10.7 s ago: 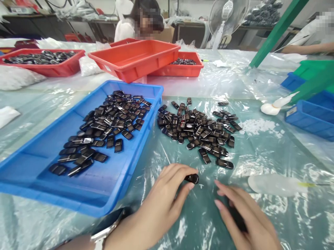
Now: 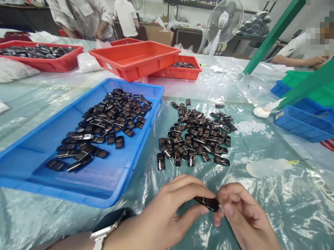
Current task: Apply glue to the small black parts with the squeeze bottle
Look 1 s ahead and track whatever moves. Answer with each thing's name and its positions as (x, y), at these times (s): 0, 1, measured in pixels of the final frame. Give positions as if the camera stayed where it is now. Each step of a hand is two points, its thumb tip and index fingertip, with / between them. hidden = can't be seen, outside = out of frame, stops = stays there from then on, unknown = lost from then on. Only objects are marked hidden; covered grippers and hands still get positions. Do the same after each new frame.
right hand: (224, 202)/(221, 199) (227, 210)/(225, 215)

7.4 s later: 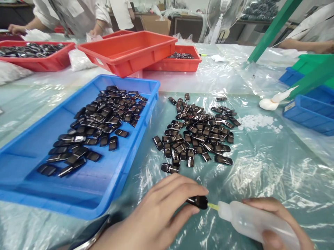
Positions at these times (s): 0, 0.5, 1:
translucent squeeze glue bottle: hidden (297, 187) (284, 178)
small glossy black part: (198, 201) (183, 174) (187, 180)
left hand: (198, 208)/(210, 198) (178, 179)/(194, 169) (178, 183)/(197, 177)

